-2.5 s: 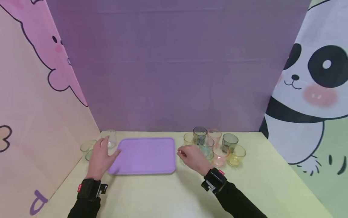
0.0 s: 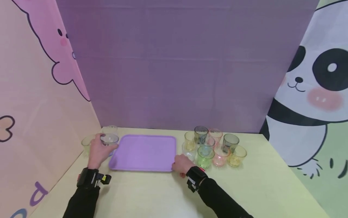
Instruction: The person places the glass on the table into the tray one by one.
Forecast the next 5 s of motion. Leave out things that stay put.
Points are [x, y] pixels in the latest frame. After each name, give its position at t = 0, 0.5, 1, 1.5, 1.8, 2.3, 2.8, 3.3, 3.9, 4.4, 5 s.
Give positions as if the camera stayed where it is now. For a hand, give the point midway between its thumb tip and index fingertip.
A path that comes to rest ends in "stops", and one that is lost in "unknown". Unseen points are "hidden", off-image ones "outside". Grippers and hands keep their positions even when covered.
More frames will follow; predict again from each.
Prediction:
blue-tinted glass: [110, 144] [120, 142] [125, 137] [128, 135] stops
left hand: [112, 139] [122, 137] [126, 133] [128, 132] [127, 133] [126, 133] [128, 136] [125, 138] [112, 130] stops

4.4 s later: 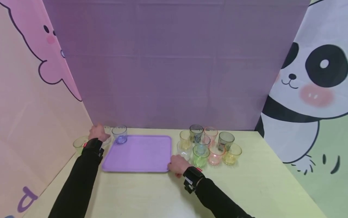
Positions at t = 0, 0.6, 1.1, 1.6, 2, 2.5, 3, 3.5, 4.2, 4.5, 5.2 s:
clear colorless glass: [105, 134] [105, 134] [105, 133] [104, 129] [103, 124] [105, 131] [106, 139] [110, 144] [114, 147] stops
left hand: [106, 132] [107, 130] [108, 129] [104, 126] [104, 120] [108, 126] [112, 133] [114, 136] [119, 140] stops

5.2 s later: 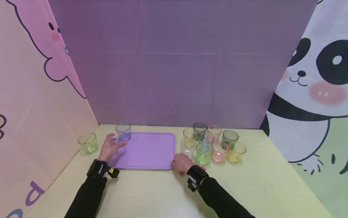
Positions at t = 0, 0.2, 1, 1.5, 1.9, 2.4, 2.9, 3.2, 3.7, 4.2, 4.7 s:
green-tinted glass: [88, 143] [88, 143] [88, 143] [88, 143] [88, 143] [88, 143] [89, 143] [89, 143] [89, 143] [90, 144] [96, 145]
left hand: [120, 138] [119, 138] [120, 137] [115, 134] [102, 128] [89, 132] [86, 139] [87, 140] [88, 142] [89, 142] [98, 140]

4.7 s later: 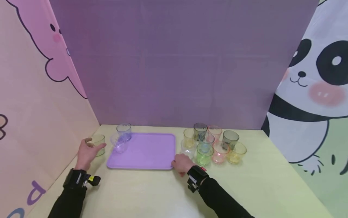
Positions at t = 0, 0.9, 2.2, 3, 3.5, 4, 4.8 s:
green-tinted glass: [97, 145] [108, 149] [112, 154] stops
left hand: [99, 140] [112, 146] [115, 153] [108, 144] [102, 144] [108, 156] [109, 160]
right hand: [175, 165] [175, 165] [175, 165] [175, 165] [175, 165] [175, 164] [184, 139]

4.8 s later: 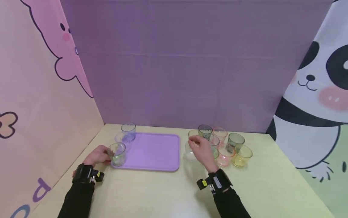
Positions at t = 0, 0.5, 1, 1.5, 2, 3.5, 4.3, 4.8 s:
amber-tinted glass: [243, 157] [243, 157] [243, 157] [241, 157] [241, 157] [237, 141] [196, 136] [174, 137]
right hand: [189, 140] [223, 133] [240, 143] [243, 148] [243, 152] [234, 133] [194, 131] [171, 132]

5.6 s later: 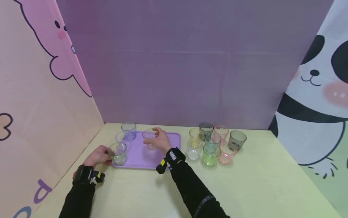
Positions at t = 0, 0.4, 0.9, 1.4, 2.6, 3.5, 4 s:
amber-tinted glass: [151, 139] [149, 136] [147, 135] [145, 134] [143, 131] stops
right hand: [150, 135] [149, 134] [148, 133] [147, 131] [145, 128] [147, 128] [153, 131]

